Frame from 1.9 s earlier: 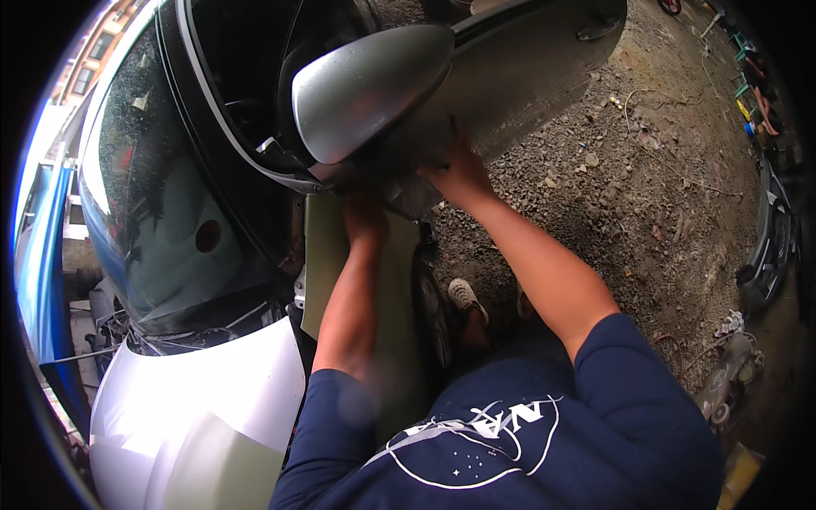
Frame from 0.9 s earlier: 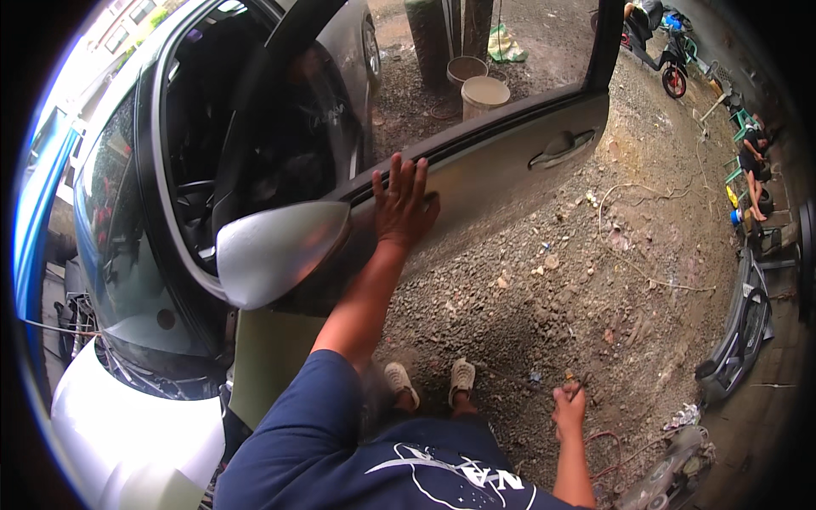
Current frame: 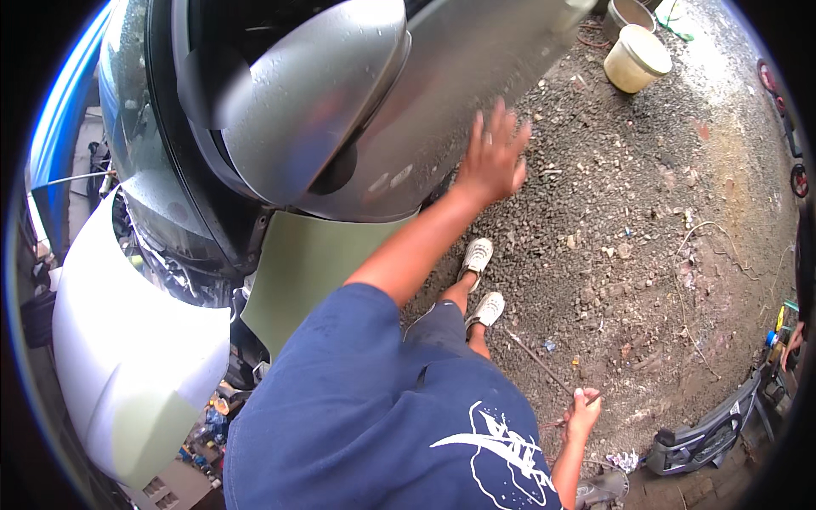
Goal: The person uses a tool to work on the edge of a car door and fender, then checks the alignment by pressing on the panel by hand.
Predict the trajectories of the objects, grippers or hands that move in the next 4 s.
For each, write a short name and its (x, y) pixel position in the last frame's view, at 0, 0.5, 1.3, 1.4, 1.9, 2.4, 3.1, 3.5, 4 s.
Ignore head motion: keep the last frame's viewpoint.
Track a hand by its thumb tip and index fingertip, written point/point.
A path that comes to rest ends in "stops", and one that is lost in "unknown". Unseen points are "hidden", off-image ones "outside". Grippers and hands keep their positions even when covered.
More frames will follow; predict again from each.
metal T-handle socket wrench: (548, 371) (553, 345) (540, 390) (534, 390) (520, 388) (505, 375) (516, 369) (519, 377) (537, 357)
silver car door with side mirror: (459, 83) (404, 91) stops
left hand: (520, 164)/(523, 125) (406, 298)/(410, 277) (325, 240)/(303, 194) (330, 247)/(307, 201) (361, 209)/(367, 169) (381, 193)/(394, 165) (366, 216)/(377, 187) (369, 195)/(377, 162) (313, 351)/(290, 330)
right hand: (580, 389)/(585, 393) (588, 363)/(594, 365) (562, 405)/(566, 409) (558, 407)/(563, 410) (543, 401)/(548, 405) (529, 393)/(533, 398) (540, 394)/(544, 398) (541, 400)/(544, 404) (559, 367)/(562, 369)

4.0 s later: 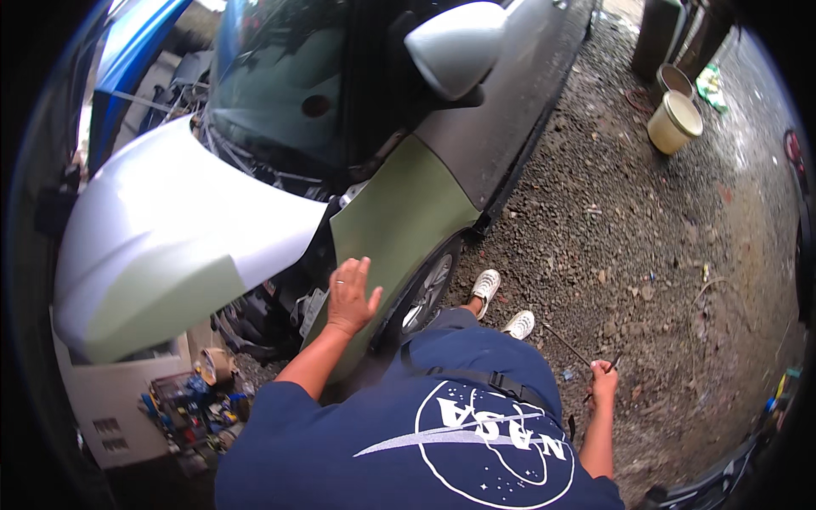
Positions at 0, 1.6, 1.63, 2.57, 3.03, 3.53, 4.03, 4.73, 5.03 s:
metal T-handle socket wrench: (574, 351) (359, 204) (340, 192) (285, 195) (288, 206) (281, 179) (281, 176) (302, 178) (301, 165)
left hand: (377, 290)/(364, 260) (368, 208)/(366, 195) stops
right hand: (594, 361)/(595, 364) (387, 217)/(403, 210) (363, 195)/(382, 189) (276, 181)/(281, 177) (278, 186)/(276, 175) (246, 167)/(255, 158) (249, 165)/(262, 163) (268, 137)/(278, 138) (268, 132)/(280, 135)

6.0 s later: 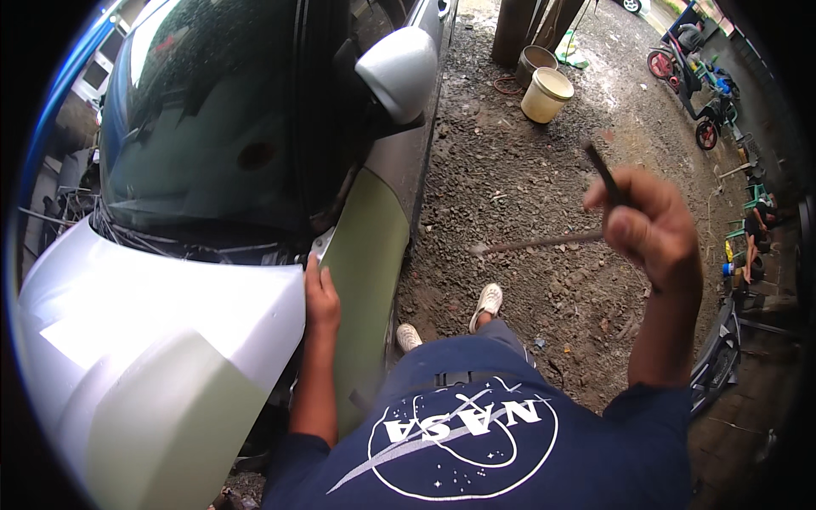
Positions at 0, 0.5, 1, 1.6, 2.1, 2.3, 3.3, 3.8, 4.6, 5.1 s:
metal T-handle socket wrench: (555, 241) (577, 224) (577, 237) (569, 259) (573, 273) (573, 270) (546, 302) (546, 297) (517, 348) (543, 331)
left hand: (328, 271)/(314, 254) (424, 296)/(423, 271) (359, 222)/(358, 187) (371, 233)/(372, 199) (382, 338)/(373, 335) (376, 339)/(367, 337) (373, 343)/(365, 341) (378, 348)/(369, 346) (380, 351)/(374, 349) (422, 368)/(412, 377)
right hand: (613, 215)/(592, 204) (580, 233)/(580, 233) (573, 240)/(573, 243) (567, 262)/(565, 265) (571, 276)/(570, 279) (570, 274)/(569, 276) (543, 308)/(541, 308) (544, 304)/(542, 304) (515, 362)/(525, 363) (551, 340)/(554, 341)

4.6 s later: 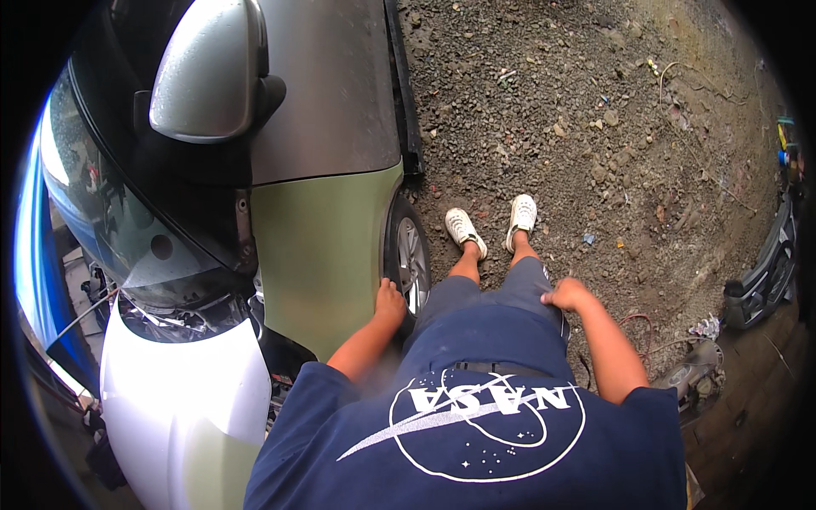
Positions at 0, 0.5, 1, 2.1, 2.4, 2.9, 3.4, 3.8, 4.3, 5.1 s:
metal T-handle socket wrench: (548, 280) (570, 274) (505, 148) (459, 160) (470, 149) (459, 155) (441, 158) (424, 161) (421, 157) (432, 152)
left hand: (399, 306)/(394, 303) (442, 321)/(436, 326) (400, 382)/(414, 378) (370, 333)/(379, 359) (356, 313)/(366, 355) (347, 346)/(345, 360) (341, 349)/(338, 363) (356, 323)/(349, 341) (411, 180)/(412, 175) (380, 170)/(382, 164)
right hand: (546, 299)/(559, 297) (579, 288)/(584, 285) (527, 151)/(522, 152) (469, 151)/(466, 156) (479, 145)/(476, 151) (476, 144)/(464, 144) (465, 153)/(455, 152) (443, 161)/(434, 159) (440, 159)/(431, 155) (454, 155)/(445, 152)

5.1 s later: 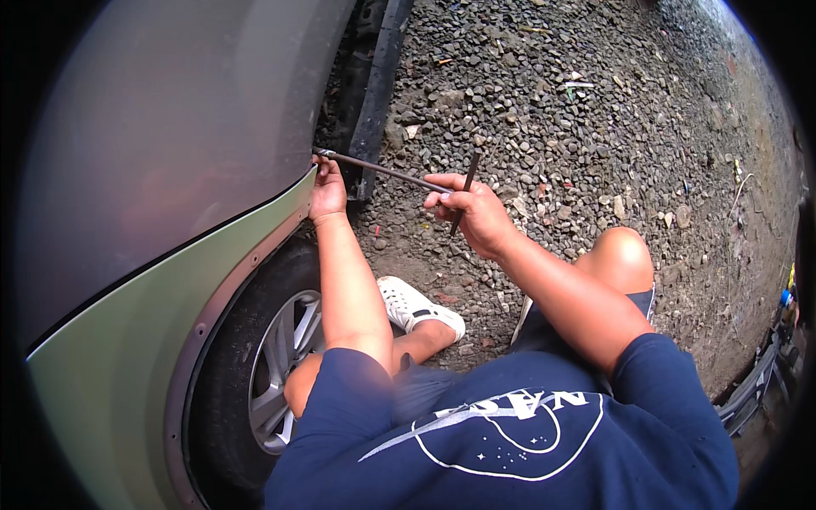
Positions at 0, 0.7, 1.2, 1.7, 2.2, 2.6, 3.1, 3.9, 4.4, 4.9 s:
metal T-handle socket wrench: (398, 175) (386, 194) (361, 194) (359, 196) (357, 199) (363, 196) (372, 187) (366, 184) (365, 184) (380, 185)
left hand: (295, 171)/(300, 162) (284, 172)/(284, 159) (286, 178)/(284, 171) (289, 171)/(287, 163) (285, 168)/(283, 165) (284, 168)/(285, 164) (288, 161)/(288, 158) (285, 165)/(286, 158) (289, 169)/(293, 153) (293, 169)/(296, 151)
right hand: (443, 200)/(425, 183) (422, 214)/(405, 195) (387, 209)/(371, 192) (404, 218)/(384, 194) (403, 227)/(386, 201) (392, 212)/(388, 188) (408, 219)/(433, 166) (387, 200)/(413, 204) (388, 185)/(396, 203) (402, 196)/(422, 179)

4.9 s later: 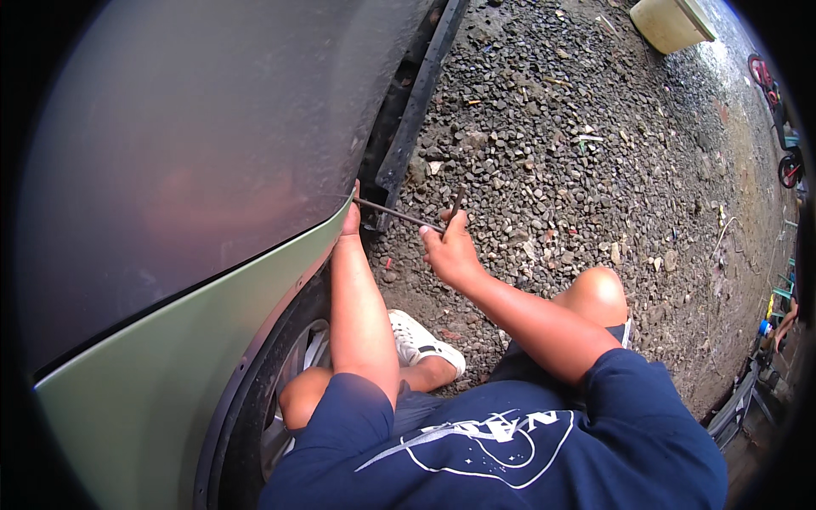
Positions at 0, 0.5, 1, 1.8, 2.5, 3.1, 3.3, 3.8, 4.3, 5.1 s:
metal T-handle socket wrench: (405, 217) (403, 211) (386, 208) (400, 234) (461, 242) (449, 254) (453, 257) (538, 300) (560, 424) outside
left hand: (311, 188)/(317, 170) (308, 183)/(314, 167) (303, 181)/(303, 172) (386, 256)/(378, 250) outside outside outside outside outside outside
right hand: (427, 230)/(447, 215) (439, 236)/(457, 200) (420, 236)/(407, 211) (455, 265)/(435, 243) (500, 246)/(483, 235) (498, 261)/(484, 252) (500, 268)/(487, 258) (554, 348)/(552, 335) (688, 427)/(689, 410) outside

